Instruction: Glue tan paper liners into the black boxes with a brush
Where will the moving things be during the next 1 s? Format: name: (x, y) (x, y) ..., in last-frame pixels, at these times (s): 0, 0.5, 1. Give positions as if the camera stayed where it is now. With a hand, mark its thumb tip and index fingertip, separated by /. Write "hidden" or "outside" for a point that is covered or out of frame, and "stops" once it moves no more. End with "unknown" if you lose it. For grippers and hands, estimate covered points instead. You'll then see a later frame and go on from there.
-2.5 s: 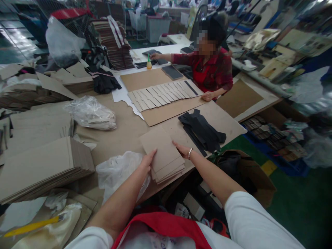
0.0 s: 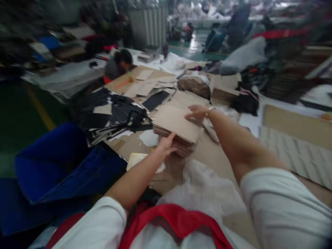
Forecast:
empty translucent white plastic bag: (205, 190) (201, 198) (217, 190)
left hand: (175, 132)/(175, 137) (192, 218)/(189, 190) unknown
right hand: (185, 118)/(187, 111) (220, 210)/(226, 192) (229, 207)/(226, 201)

